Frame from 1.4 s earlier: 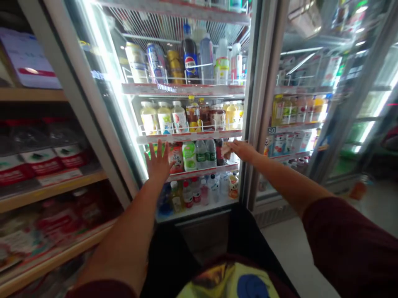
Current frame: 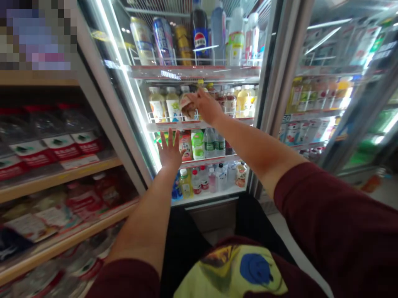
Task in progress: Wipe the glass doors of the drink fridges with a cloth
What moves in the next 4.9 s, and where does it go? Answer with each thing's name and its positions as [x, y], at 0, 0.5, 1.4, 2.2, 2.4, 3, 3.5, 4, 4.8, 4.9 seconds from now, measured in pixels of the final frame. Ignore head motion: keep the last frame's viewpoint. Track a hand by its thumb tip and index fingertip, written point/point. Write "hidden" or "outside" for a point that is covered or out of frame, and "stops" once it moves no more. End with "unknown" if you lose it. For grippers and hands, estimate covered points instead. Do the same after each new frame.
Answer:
beige cloth: [188, 105] [214, 116] [221, 141] [196, 129] [201, 104] [215, 139] [228, 138] [227, 143] [195, 165] [191, 153]
left hand: [187, 148]/[176, 130] [187, 149]/[176, 130] [185, 151]/[177, 131] [184, 152]/[177, 134] [185, 151]/[177, 134] [185, 152]/[177, 134] [184, 151]/[176, 135] [187, 149]/[176, 134] [178, 159]/[177, 141] [177, 160]/[176, 143]
right hand: [200, 109]/[187, 100] [222, 118]/[212, 111] [227, 137]/[218, 136] [204, 128]/[194, 120] [206, 112]/[195, 100] [221, 138]/[210, 136] [234, 137]/[224, 135] [233, 143]/[223, 139] [198, 164]/[191, 165] [195, 154]/[187, 153]

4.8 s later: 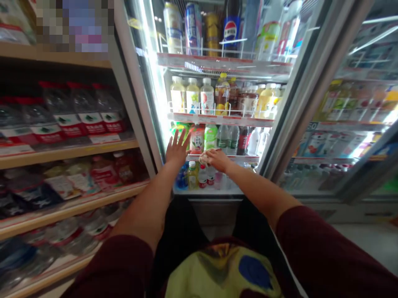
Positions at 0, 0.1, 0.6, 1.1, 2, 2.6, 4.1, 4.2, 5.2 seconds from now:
beige cloth: [205, 159] [202, 146] [205, 109] [227, 108] [268, 122] [224, 142] [217, 139] [218, 134] [257, 140]
left hand: [189, 150]/[191, 133] [188, 151]/[190, 134] [192, 150]/[189, 133] [192, 146]/[188, 130] [204, 144]/[198, 124] [202, 145]/[199, 125] [200, 140]/[188, 118] stops
right hand: [207, 158]/[200, 158] [206, 148]/[198, 146] [212, 109]/[202, 101] [232, 114]/[223, 103] [272, 129]/[267, 117] [232, 142]/[224, 136] [221, 142]/[212, 138] [223, 138]/[214, 132] [260, 140]/[254, 135]

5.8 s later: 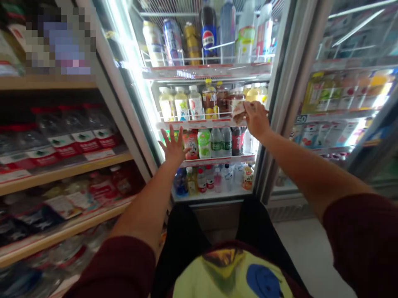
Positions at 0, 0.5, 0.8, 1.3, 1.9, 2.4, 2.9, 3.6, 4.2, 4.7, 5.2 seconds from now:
beige cloth: [239, 110] [203, 122] [199, 120] [199, 145] [199, 149] [205, 121] [219, 90] [211, 134] [251, 129] [232, 133] [201, 141]
right hand: [247, 113]/[242, 100] [204, 122]/[198, 114] [198, 121]/[191, 115] [201, 143]/[194, 140] [204, 149]/[197, 145] [208, 126]/[200, 119] [223, 99]/[222, 84] [214, 134]/[205, 132] [255, 133]/[249, 123] [237, 136]/[230, 127] [207, 143]/[199, 137]

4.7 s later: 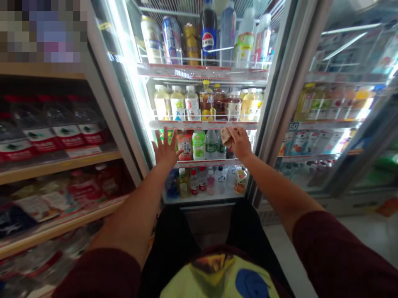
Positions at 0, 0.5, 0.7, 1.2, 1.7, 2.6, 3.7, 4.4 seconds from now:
beige cloth: [228, 137] [196, 143] [193, 161] [183, 145] [192, 125] [203, 131] [232, 127] [235, 140]
left hand: [188, 148]/[174, 128] [183, 150]/[176, 130] [185, 151]/[176, 131] [183, 152]/[175, 133] [181, 152]/[175, 133] [183, 155]/[175, 136] [185, 157]/[176, 137] [184, 158]/[178, 137]
right hand: [233, 140]/[226, 130] [202, 145]/[194, 138] [195, 162]/[190, 161] [188, 146]/[183, 144] [194, 126]/[185, 119] [206, 134]/[197, 124] [235, 129]/[229, 120] [239, 138]/[233, 131]

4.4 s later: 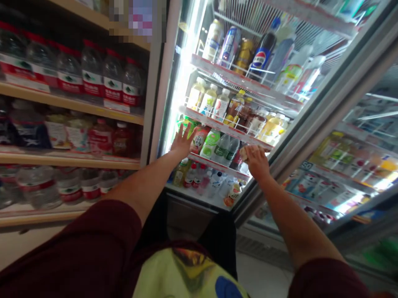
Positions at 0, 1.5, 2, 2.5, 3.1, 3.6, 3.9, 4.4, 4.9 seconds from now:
beige cloth: [246, 154] [235, 167] [216, 148] [207, 125] [215, 138] [219, 121] [224, 132] [218, 134] [215, 121]
left hand: [193, 150]/[196, 129] [196, 150]/[196, 129] [212, 147]/[214, 136] [202, 134]/[209, 123] [210, 148]/[220, 139] [215, 129]/[225, 121] [215, 138]/[229, 134] [213, 144]/[222, 134] [210, 132]/[220, 121]
right hand: [250, 153]/[247, 145] [237, 167]/[230, 162] [220, 151]/[217, 142] [248, 146]/[256, 128] [246, 159]/[255, 134] stops

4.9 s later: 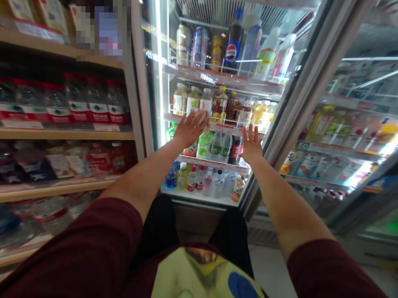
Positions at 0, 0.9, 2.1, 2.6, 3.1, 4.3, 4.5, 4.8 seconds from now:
beige cloth: [201, 121] [195, 144] [208, 102] [196, 89] [200, 76] [185, 102] [159, 90] [175, 108]
left hand: [199, 133]/[207, 121] [192, 153]/[203, 147] [205, 106]/[208, 99] [206, 108]/[203, 88] [213, 99]/[211, 82] [204, 119]/[198, 102] [180, 99]/[165, 86] [193, 126]/[187, 110]

